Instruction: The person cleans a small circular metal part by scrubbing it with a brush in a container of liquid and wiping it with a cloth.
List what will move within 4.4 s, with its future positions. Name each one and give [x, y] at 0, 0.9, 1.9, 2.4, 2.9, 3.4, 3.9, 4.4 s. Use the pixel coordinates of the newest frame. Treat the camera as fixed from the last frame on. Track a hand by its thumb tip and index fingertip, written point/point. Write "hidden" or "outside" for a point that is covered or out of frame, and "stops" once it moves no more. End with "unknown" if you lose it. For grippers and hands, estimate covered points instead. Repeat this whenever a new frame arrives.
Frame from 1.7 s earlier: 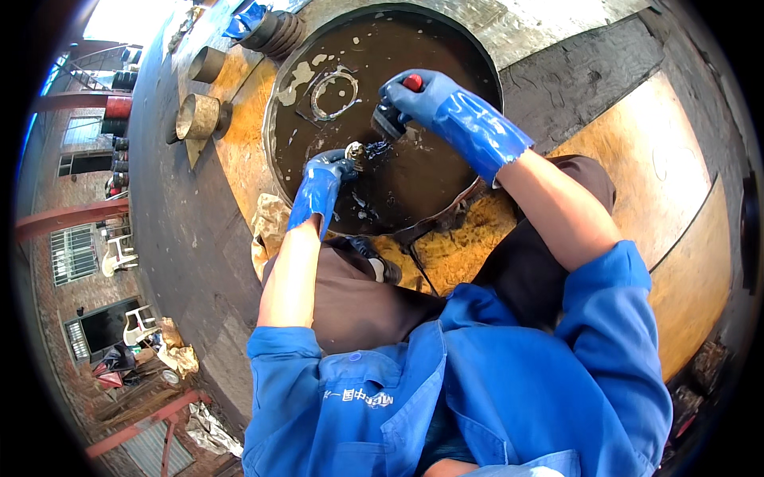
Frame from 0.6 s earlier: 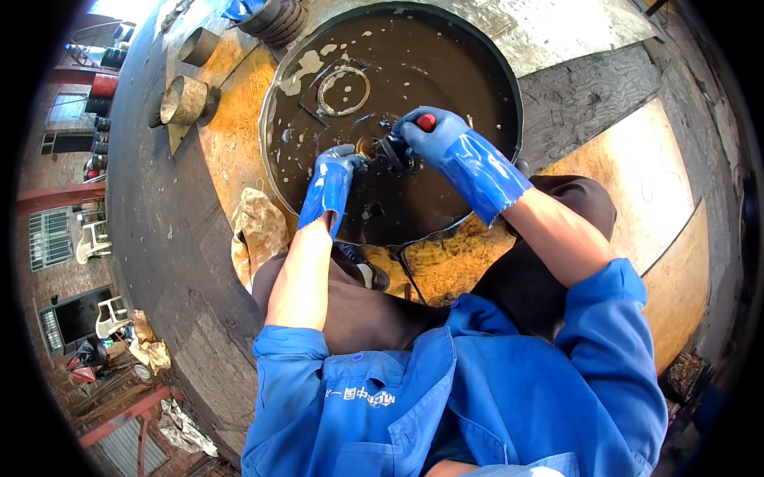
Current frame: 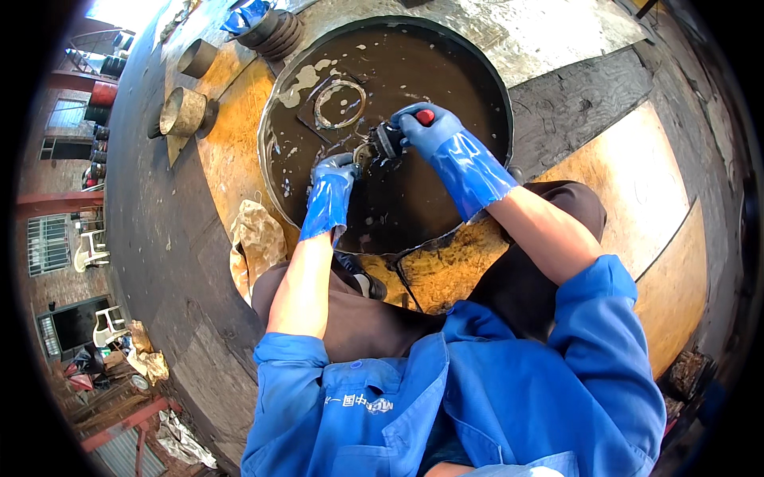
brush with red-tipped black handle: [398, 134] [400, 141] [392, 158] [394, 150] [398, 132] [392, 139] [378, 169] [381, 158]
left hand: [359, 166]/[359, 156] [355, 161]/[355, 152] [355, 156]/[359, 149] [363, 155]/[363, 149] [368, 156]/[370, 146] stops
right hand: [402, 118]/[397, 119] [403, 131]/[397, 130] [396, 151]/[391, 150] [397, 144]/[392, 141] [399, 124]/[394, 121] [394, 141]/[385, 130] [382, 175]/[370, 164] [385, 172]/[372, 161]

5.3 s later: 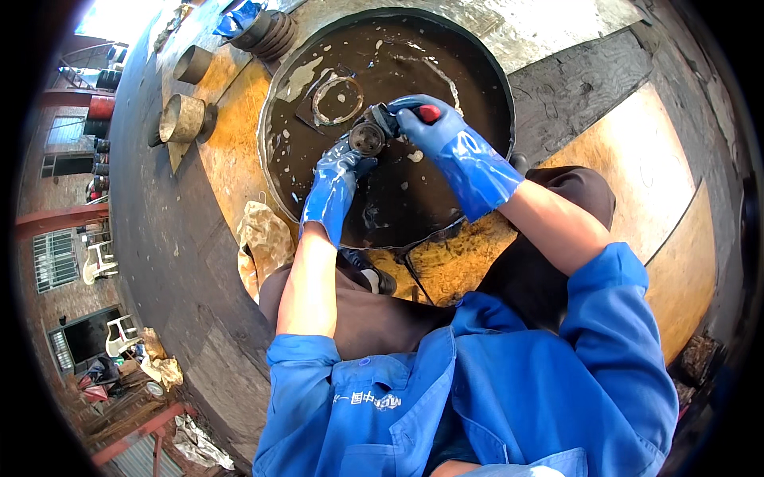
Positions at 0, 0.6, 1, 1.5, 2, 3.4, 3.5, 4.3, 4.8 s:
small round metal disc: [366, 140] [355, 156] [352, 158] [351, 159] [345, 162] [360, 132] [360, 130] [383, 121] [371, 132]
brush with red-tipped black handle: [395, 117] [385, 136] [377, 145] [379, 146] [378, 141] [394, 136] [394, 137] [404, 136] [408, 130]
left hand: [369, 147]/[371, 135] [326, 138]/[363, 127] [321, 138]/[362, 126] [320, 138]/[358, 126] [315, 139]/[353, 133] [333, 116]/[343, 94] [335, 116]/[343, 93] [371, 130]/[370, 124] [359, 136]/[361, 136]
right hand: [400, 114]/[393, 109] [390, 138]/[377, 131] [384, 146]/[371, 139] [387, 139]/[378, 135] [386, 123]/[376, 122] [389, 125]/[387, 125] [387, 128]/[386, 128] [394, 124]/[395, 126] [398, 117]/[397, 120]

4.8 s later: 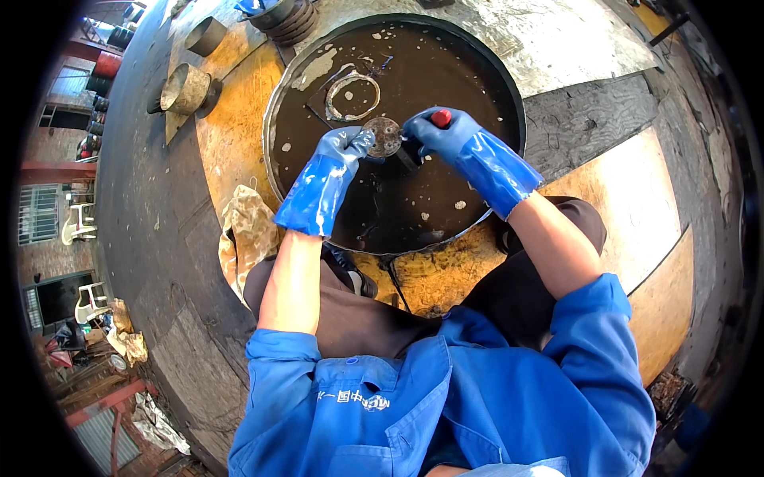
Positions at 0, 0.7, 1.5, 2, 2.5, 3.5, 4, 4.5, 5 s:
small round metal disc: [381, 136] [369, 144] [369, 139] [368, 141] [361, 142] [368, 137] [368, 126] [382, 128] [380, 150]
brush with red-tipped black handle: [418, 140] [395, 149] [387, 162] [383, 166] [382, 163] [388, 173] [417, 117] [404, 129] [407, 134]
left hand: [369, 138]/[369, 138] [361, 154]/[366, 153] [361, 140]/[364, 143] [357, 143]/[360, 147] [358, 141]/[364, 141] [353, 144]/[360, 142] [354, 135]/[357, 125] [369, 138]/[377, 130] [365, 140]/[380, 149]
right hand: [411, 125]/[409, 128] [398, 150]/[390, 141] [397, 172]/[386, 162] [392, 177]/[382, 166] [395, 175]/[386, 165] [392, 181]/[382, 171] [418, 120]/[412, 110] [402, 141]/[399, 128] [410, 155]/[394, 142]

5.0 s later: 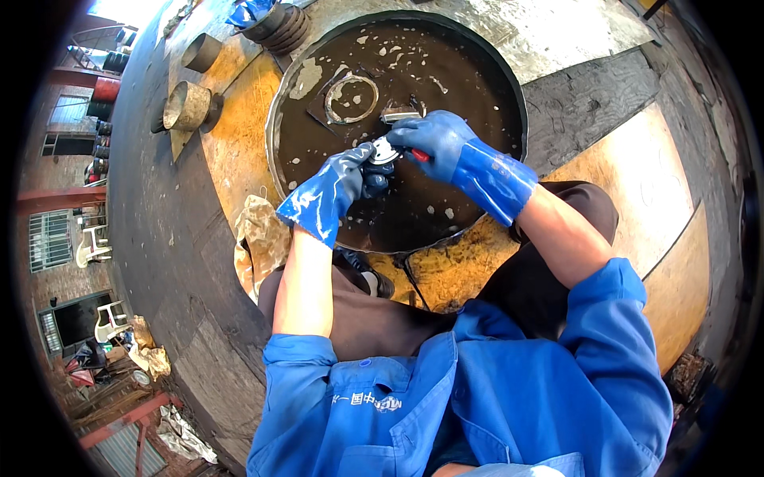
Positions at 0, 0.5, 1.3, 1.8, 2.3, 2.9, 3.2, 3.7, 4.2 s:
small round metal disc: [383, 149] [371, 144] [364, 146] [368, 144] [370, 141] [368, 140] [366, 146] [360, 134] [358, 124]
brush with red-tipped black handle: [408, 131] [398, 138] [402, 124] [398, 129] [402, 127] [410, 116] [405, 116] [409, 121] [416, 106]
left hand: [368, 140]/[384, 148] [365, 151]/[374, 154] [363, 152]/[371, 152] [368, 152]/[370, 153] [361, 144]/[366, 145] [359, 145]/[365, 140] [361, 150]/[363, 149] [351, 140]/[357, 139] [346, 136]/[350, 128]
right hand: [413, 151]/[396, 140] [404, 133]/[395, 128] [413, 114]/[405, 113] [416, 108]/[405, 107] [417, 105]/[406, 105] [425, 95]/[416, 93] [419, 99]/[411, 98] [422, 108]/[412, 106] [422, 97]/[415, 94]

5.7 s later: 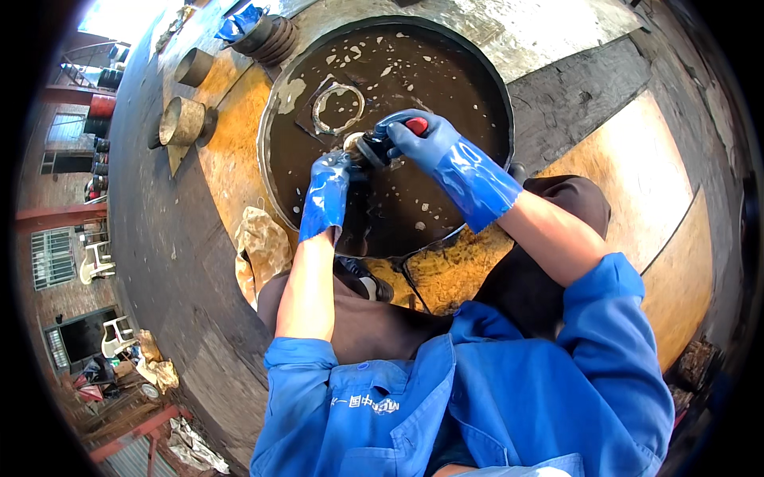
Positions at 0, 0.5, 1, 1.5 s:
small round metal disc: [356, 147] [358, 144] [369, 126] [387, 127]
brush with red-tipped black handle: [384, 142] [390, 130] [401, 121] [417, 122]
left hand: [354, 155]/[362, 152] [352, 150]/[358, 146] [351, 140]/[353, 126] [378, 136]/[382, 127]
right hand: [393, 126]/[386, 126] [399, 111]/[393, 109] [395, 121]/[390, 115] [397, 122]/[398, 121]

